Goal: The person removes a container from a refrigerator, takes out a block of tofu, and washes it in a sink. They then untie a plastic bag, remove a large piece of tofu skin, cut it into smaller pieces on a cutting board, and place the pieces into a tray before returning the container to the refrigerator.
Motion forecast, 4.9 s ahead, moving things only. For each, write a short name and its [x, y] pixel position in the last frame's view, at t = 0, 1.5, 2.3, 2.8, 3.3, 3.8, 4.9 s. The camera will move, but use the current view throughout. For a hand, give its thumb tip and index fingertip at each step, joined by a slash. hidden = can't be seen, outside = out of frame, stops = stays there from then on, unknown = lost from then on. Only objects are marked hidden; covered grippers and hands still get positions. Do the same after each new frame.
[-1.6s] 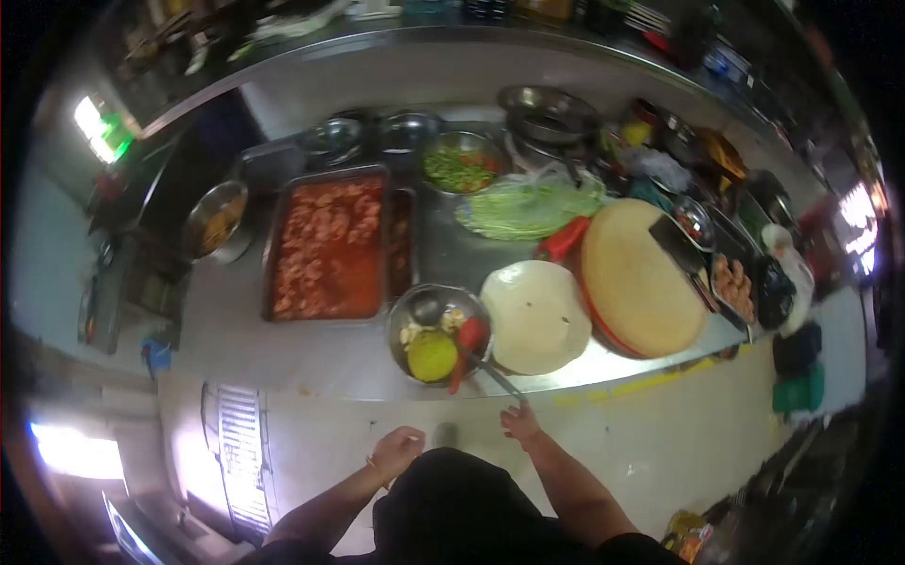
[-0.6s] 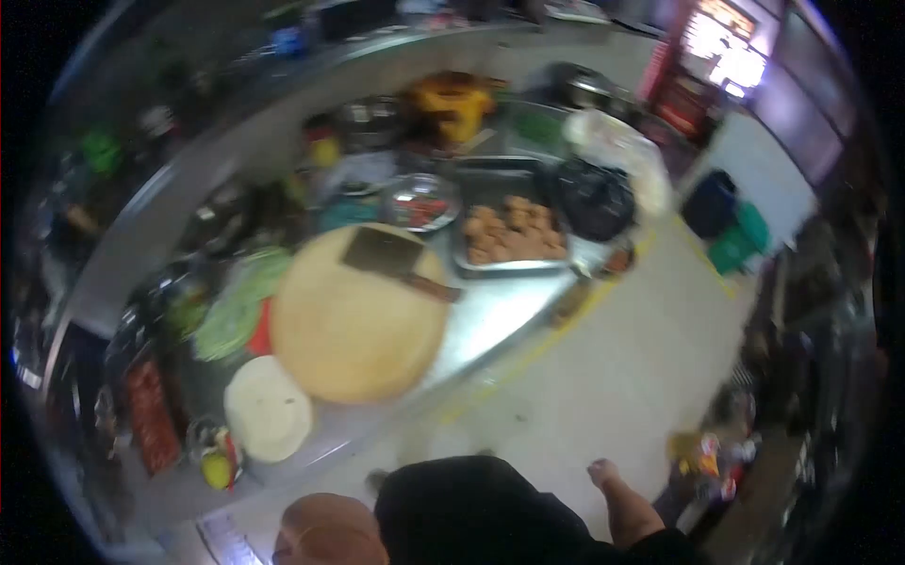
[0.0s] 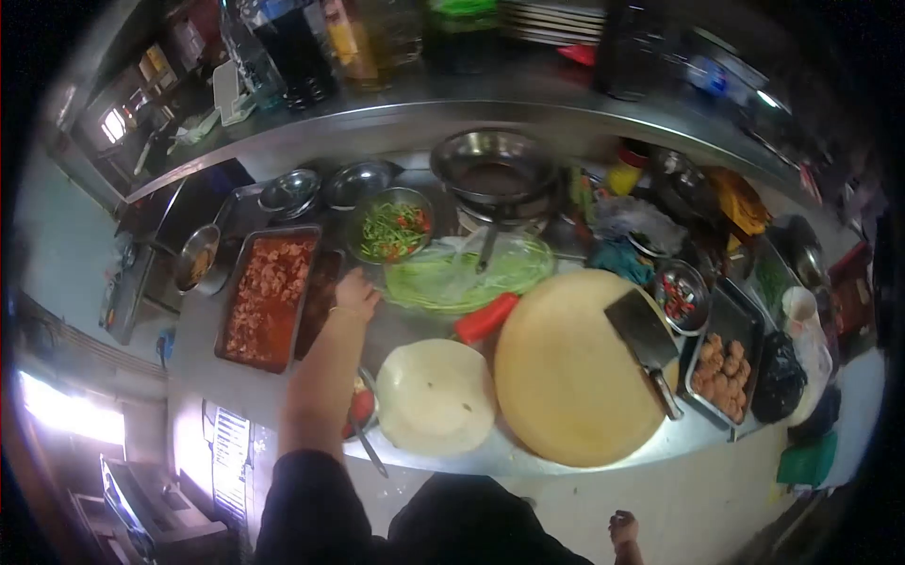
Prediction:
steel bowl of chopped green peppers: [392, 227] [162, 376] [185, 389] hidden hidden hidden hidden
large translucent plastic bag of food: [809, 360] [809, 360] [809, 360] [809, 360] [804, 379] [794, 367] [798, 368]
left hand: [362, 268]/[361, 268] [187, 390]/[188, 381] [388, 498]/[390, 500] [627, 512]/[624, 512] [827, 382]/[825, 374] [824, 418]/[827, 407] [821, 358]/[819, 351]
right hand: [611, 522]/[614, 517] [429, 535]/[443, 529] outside outside [733, 549]/[734, 546] [819, 393]/[818, 392] [819, 389]/[820, 371]

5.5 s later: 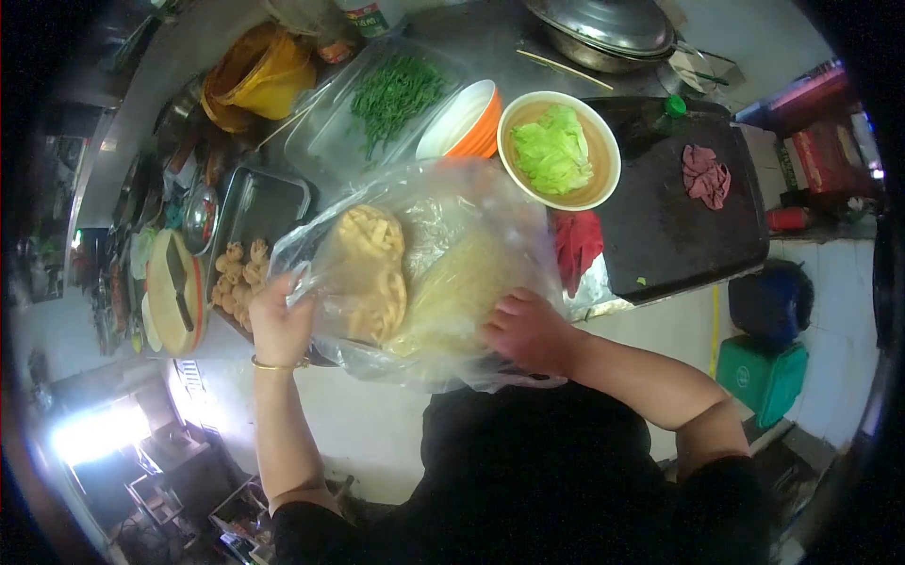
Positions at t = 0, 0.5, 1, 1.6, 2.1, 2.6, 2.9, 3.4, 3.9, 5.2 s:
large translucent plastic bag of food: [421, 273] [416, 279] [418, 281] [446, 285] [458, 277] [460, 267] [452, 264] [441, 273] [449, 284] [439, 277]
large folded sheet of tofu skin: [455, 297] [437, 306] [423, 311] [443, 373] stops
thin clear plastic wrapping bag: [455, 297] [449, 299] [453, 295] [470, 298] [485, 300] hidden hidden hidden hidden hidden
left hand: [311, 295]/[308, 273] [303, 317]/[297, 296] [314, 304]/[309, 280] [446, 329]/[439, 307] [446, 305]/[444, 293] [452, 313]/[448, 303] [452, 322]/[448, 298] [377, 276]/[355, 244] [444, 323]/[444, 295] [421, 289]/[421, 254]
right hand: [500, 342]/[497, 334] [493, 360]/[499, 348] [498, 357]/[501, 349] [443, 311]/[437, 298] [545, 278]/[556, 235] [512, 243]/[527, 226] [515, 209]/[524, 209] [472, 326]/[454, 319] [505, 274]/[503, 242] [474, 251]/[466, 244]

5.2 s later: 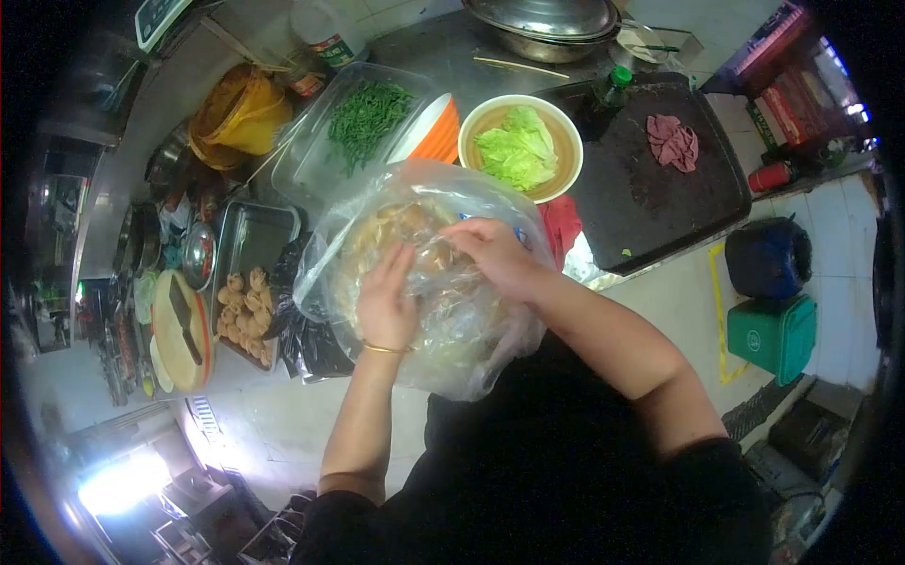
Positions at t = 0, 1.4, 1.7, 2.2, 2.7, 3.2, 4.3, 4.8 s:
large translucent plastic bag of food: [427, 275] [418, 289] [417, 291] [417, 305] [414, 322] [411, 283] [402, 273] [396, 269]
large folded sheet of tofu skin: [416, 322] [416, 322] [416, 322] [416, 322] [416, 322] hidden [371, 233] [369, 234]
left hand: [409, 285]/[404, 251] [340, 288]/[347, 270] [360, 306]/[350, 308] [315, 286]/[298, 265] [335, 259]/[305, 190] [362, 264]/[355, 224] [316, 223]/[314, 219] [318, 220]/[308, 214]
right hand: [451, 241]/[445, 237] [538, 394]/[510, 336] [557, 380]/[542, 356] [512, 376]/[507, 358] [502, 440]/[457, 406] [394, 225]/[391, 210] [365, 211]/[360, 212] [363, 209]/[368, 206]

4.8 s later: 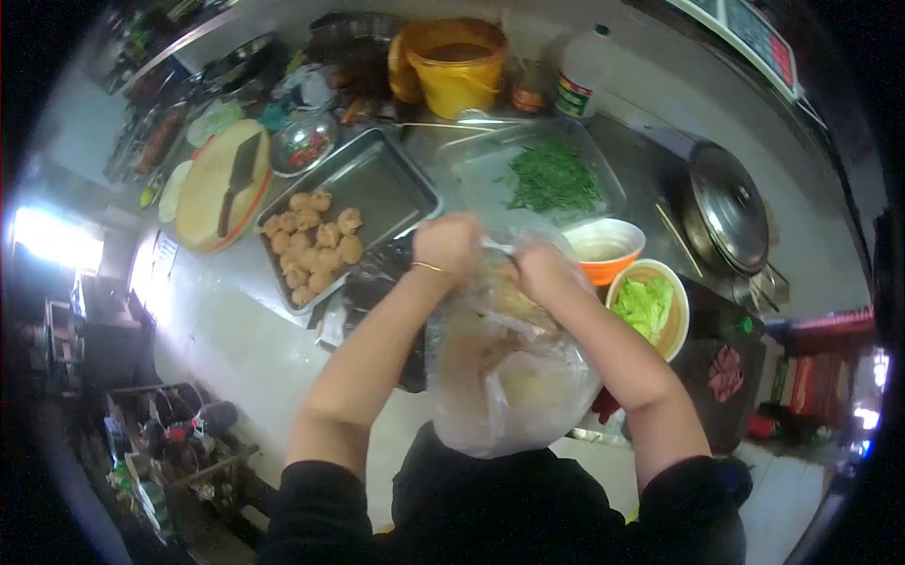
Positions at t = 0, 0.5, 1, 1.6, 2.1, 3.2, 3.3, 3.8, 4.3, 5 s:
large translucent plastic bag of food: [509, 339] [515, 346] [515, 345] [528, 351] [527, 369] [507, 347] stops
large folded sheet of tofu skin: [512, 294] [529, 304] [525, 307] [507, 332] [724, 255] [528, 563] [476, 555] [220, 439] [173, 308] [188, 192]
thin clear plastic wrapping bag: [512, 294] [527, 304] [525, 307] [507, 337] [679, 273] outside outside [200, 440] [155, 303] [179, 181]
left hand: [479, 244]/[472, 229] [495, 236]/[495, 224] [498, 233]/[496, 220] [474, 220]/[476, 212] [490, 239]/[491, 225] outside/[435, 542] outside/[384, 533] [174, 466]/[189, 446] [130, 327]/[147, 316] [186, 158]/[192, 150]
right hand: [515, 265]/[519, 264] [521, 276]/[511, 259] [506, 287]/[507, 255] [557, 339]/[547, 307] [796, 339]/[828, 274] outside/[676, 562] outside [221, 424]/[225, 399] [170, 272]/[181, 255] [188, 177]/[196, 170]

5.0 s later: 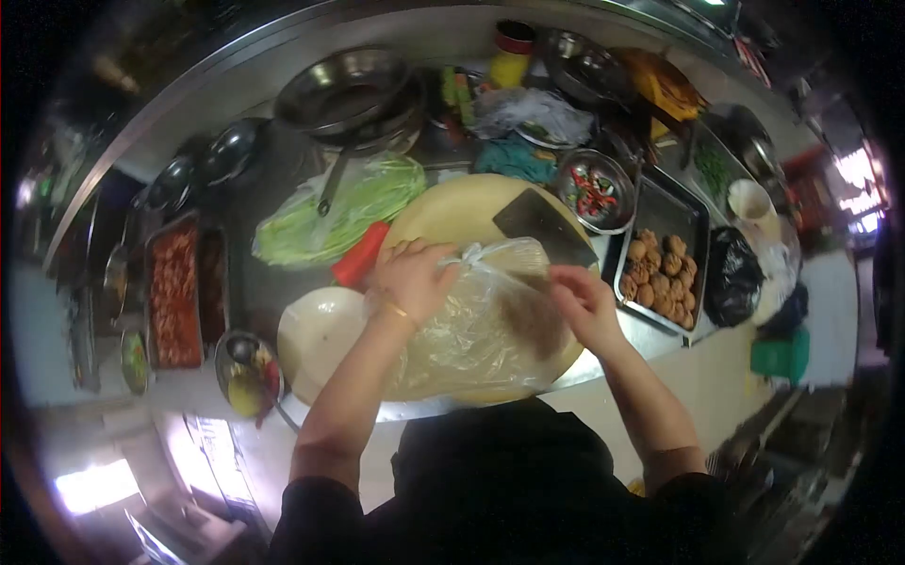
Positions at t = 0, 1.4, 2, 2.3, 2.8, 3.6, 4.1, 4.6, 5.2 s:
thin clear plastic wrapping bag: [477, 316] [467, 323] [452, 331] [449, 337] [455, 331] [468, 328] [466, 326] [473, 320] [488, 328]
left hand: [446, 271]/[446, 252] [463, 262]/[464, 258] [458, 261]/[454, 262] [455, 263]/[453, 261] [455, 263]/[454, 262] [459, 269]/[458, 269] [460, 263]/[458, 258] [466, 259]/[462, 254] [464, 302]/[469, 295]
right hand: [553, 289]/[550, 273] [483, 262]/[484, 259] [474, 256]/[470, 251] [468, 258]/[466, 255] [474, 250]/[470, 247] [493, 242]/[489, 238] [475, 262]/[477, 256] [477, 249]/[482, 244] [488, 270]/[487, 268]

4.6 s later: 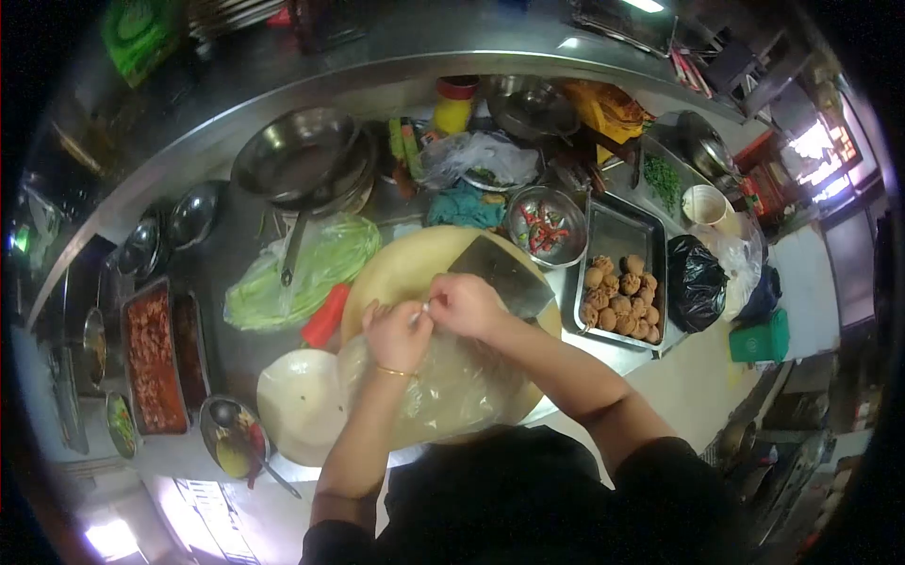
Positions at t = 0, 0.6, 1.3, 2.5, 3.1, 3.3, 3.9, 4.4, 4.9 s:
large folded sheet of tofu skin: [438, 379] [438, 379] [438, 379] [393, 317] [394, 342] [397, 337] [391, 316] [407, 263] [382, 312]
thin clear plastic wrapping bag: [438, 371] [454, 378] [473, 374] [443, 323] [466, 340] [468, 340] [465, 333] [495, 308] [424, 228]
steel frying pan: [296, 154] [296, 154] [296, 154] [296, 154] [296, 154] [296, 154] [296, 154] [296, 154] [249, 165]
left hand: [424, 315]/[420, 311] [427, 356]/[431, 348] [456, 344]/[458, 338] [329, 335]/[314, 336] [327, 369]/[339, 357] [364, 376]/[343, 359] [360, 340]/[352, 319] [350, 273]/[349, 247] [401, 378]/[377, 363]
right hand: [433, 305]/[438, 300] [446, 324]/[445, 322] [483, 325]/[481, 321] [381, 413]/[362, 393] [426, 442]/[410, 416] [413, 455]/[403, 418] [375, 459]/[364, 409] [412, 364]/[432, 326] [531, 316]/[529, 299]

